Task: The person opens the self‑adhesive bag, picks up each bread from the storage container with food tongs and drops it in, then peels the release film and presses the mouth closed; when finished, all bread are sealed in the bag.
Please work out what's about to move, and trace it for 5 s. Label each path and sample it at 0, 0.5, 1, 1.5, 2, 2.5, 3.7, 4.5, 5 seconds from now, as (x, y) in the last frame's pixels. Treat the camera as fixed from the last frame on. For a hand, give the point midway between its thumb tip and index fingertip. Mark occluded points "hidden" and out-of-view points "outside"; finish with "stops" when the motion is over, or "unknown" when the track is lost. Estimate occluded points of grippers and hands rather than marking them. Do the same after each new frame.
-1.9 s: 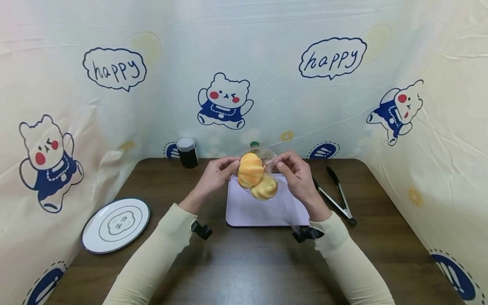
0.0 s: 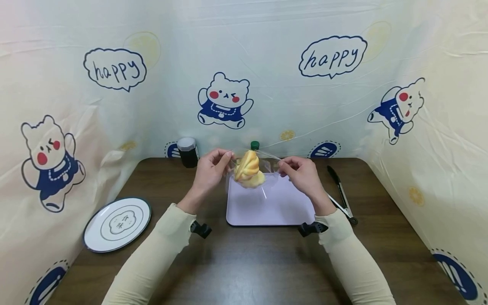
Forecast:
clear plastic bag containing two breads: (251, 171) (259, 173) (263, 173) (255, 173) (248, 164) (243, 162) (249, 168) (246, 176) (245, 180)
left hand: (226, 155) (232, 164) (236, 169) (235, 162) (226, 150) (218, 145) (223, 149) (229, 150) (232, 153)
right hand: (272, 165) (272, 159) (274, 156) (275, 158) (263, 182) (262, 199) (267, 158) (268, 156) (255, 153)

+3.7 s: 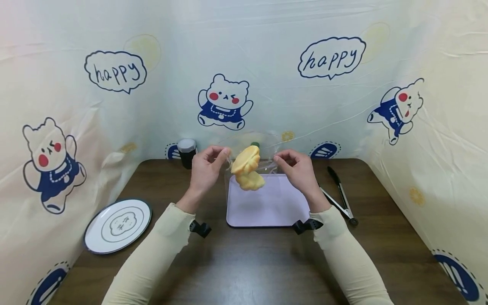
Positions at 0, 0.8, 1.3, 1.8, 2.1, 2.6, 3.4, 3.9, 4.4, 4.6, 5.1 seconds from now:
clear plastic bag containing two breads: (249, 169) (246, 177) (244, 180) (243, 185) (243, 186) (243, 187) (243, 188) (244, 188) (244, 187) (244, 185) (240, 183)
thin translucent release film strip: hidden hidden hidden hidden hidden hidden hidden hidden (251, 159) (254, 156) (268, 149)
left hand: (222, 150) (229, 151) (232, 154) (237, 158) (238, 160) (239, 161) (239, 162) (239, 161) (239, 161) (236, 159) (226, 157)
right hand: (267, 159) (268, 157) (254, 154) (235, 155) (235, 157) (238, 156) (236, 158) (240, 156) (245, 151) (254, 145) (284, 135)

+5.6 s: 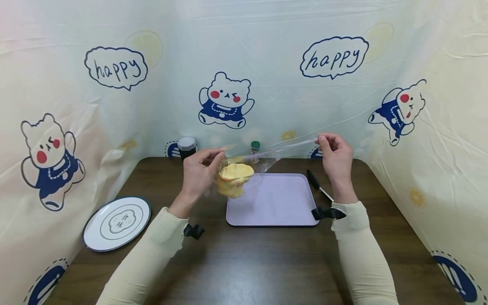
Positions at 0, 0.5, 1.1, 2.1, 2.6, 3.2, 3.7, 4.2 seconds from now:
clear plastic bag containing two breads: (235, 178) (230, 176) (235, 174) (220, 178) (218, 177) (219, 178) (223, 178) (230, 179)
thin translucent release film strip: (287, 147) (299, 150) (304, 149) (332, 187) (333, 207) (332, 210) (332, 210) hidden
left hand: (217, 152) (209, 150) (211, 150) (203, 150) (202, 150) (204, 151) (208, 151) (215, 152)
right hand: (313, 135) (328, 141) (335, 142) (337, 160) (328, 183) (329, 187) (325, 174) (282, 168)

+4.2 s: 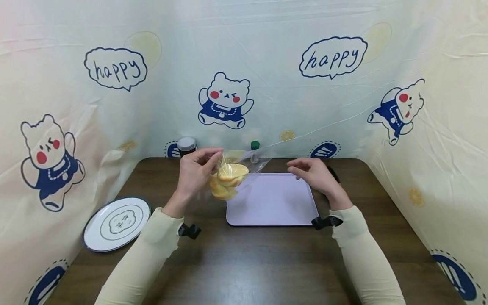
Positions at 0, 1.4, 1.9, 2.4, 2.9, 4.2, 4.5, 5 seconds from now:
clear plastic bag containing two breads: (230, 179) (245, 178) (244, 181) (246, 181) (248, 179) (261, 186) (259, 186) (263, 186)
left hand: (215, 152) (213, 158) (210, 162) (216, 164) (214, 166) (239, 184) (235, 184) (225, 182)
right hand: (281, 168) (269, 158) (272, 164) stops

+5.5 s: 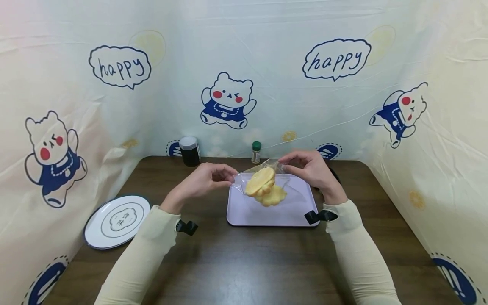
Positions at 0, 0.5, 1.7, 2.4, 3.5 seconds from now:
clear plastic bag containing two breads: (264, 185) (267, 185) (260, 183) (230, 196) (205, 201)
left hand: (226, 181) (229, 182) (225, 173) (208, 168) (185, 172)

